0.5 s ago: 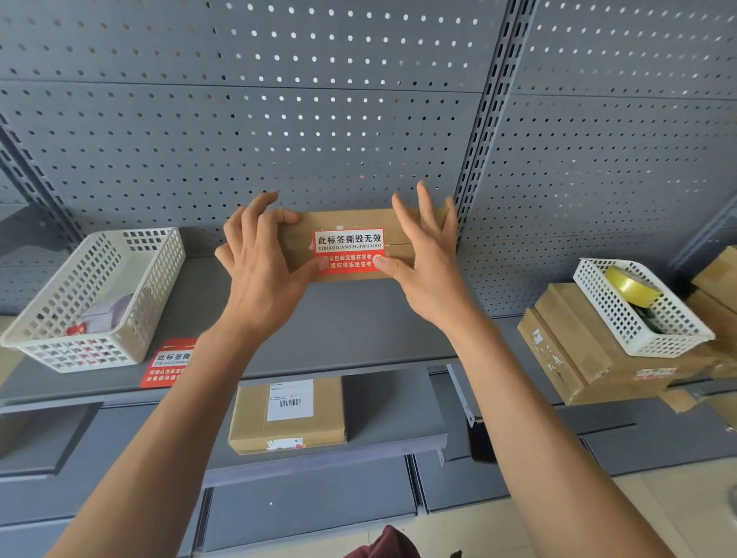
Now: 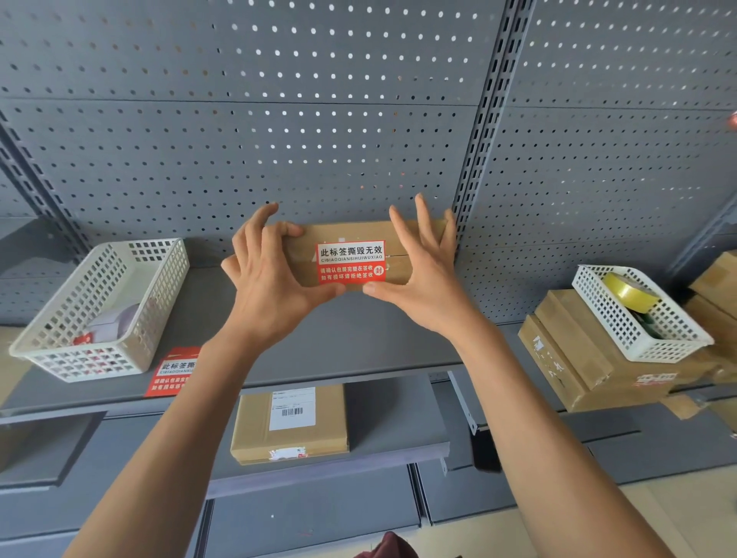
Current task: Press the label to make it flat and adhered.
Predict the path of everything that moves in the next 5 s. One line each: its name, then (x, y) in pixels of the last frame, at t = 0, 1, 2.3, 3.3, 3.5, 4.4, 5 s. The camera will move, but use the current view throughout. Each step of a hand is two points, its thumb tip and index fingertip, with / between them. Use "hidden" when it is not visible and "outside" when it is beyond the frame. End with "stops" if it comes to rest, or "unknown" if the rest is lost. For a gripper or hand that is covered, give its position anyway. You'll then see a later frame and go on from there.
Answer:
left hand: (344, 287)/(299, 231) (334, 282)/(297, 231) (336, 284)/(297, 232) (330, 259)/(299, 237) (333, 280)/(298, 236) (349, 289)/(294, 239) (335, 287)/(297, 237)
right hand: (366, 283)/(395, 206) (374, 274)/(390, 210) (371, 276)/(390, 209) (378, 254)/(390, 207) (382, 269)/(390, 208) (355, 283)/(387, 208) (380, 275)/(389, 208)

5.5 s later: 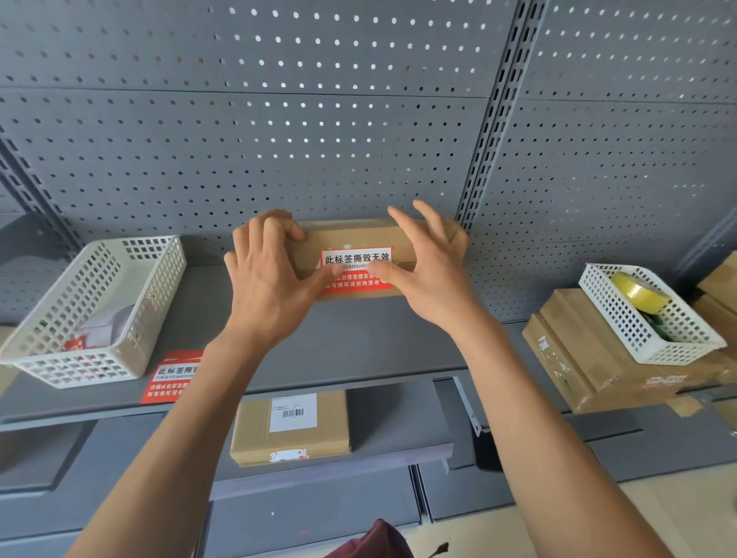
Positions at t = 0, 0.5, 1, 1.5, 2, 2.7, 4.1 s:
brown cardboard box with red and white seal label: (368, 259) (367, 259) (371, 258) (370, 257) (371, 257) (372, 259) (355, 292)
left hand: (341, 265)/(297, 239) (318, 262)/(299, 242) (350, 244)/(296, 244) (325, 245)/(296, 237) (336, 286)/(297, 237) (345, 298)/(297, 241) (300, 358)/(308, 331)
right hand: (368, 259)/(392, 207) (390, 255)/(392, 208) (359, 243)/(387, 221) (385, 239)/(386, 213) (386, 274)/(389, 208) (370, 290)/(391, 207) (437, 323)/(413, 299)

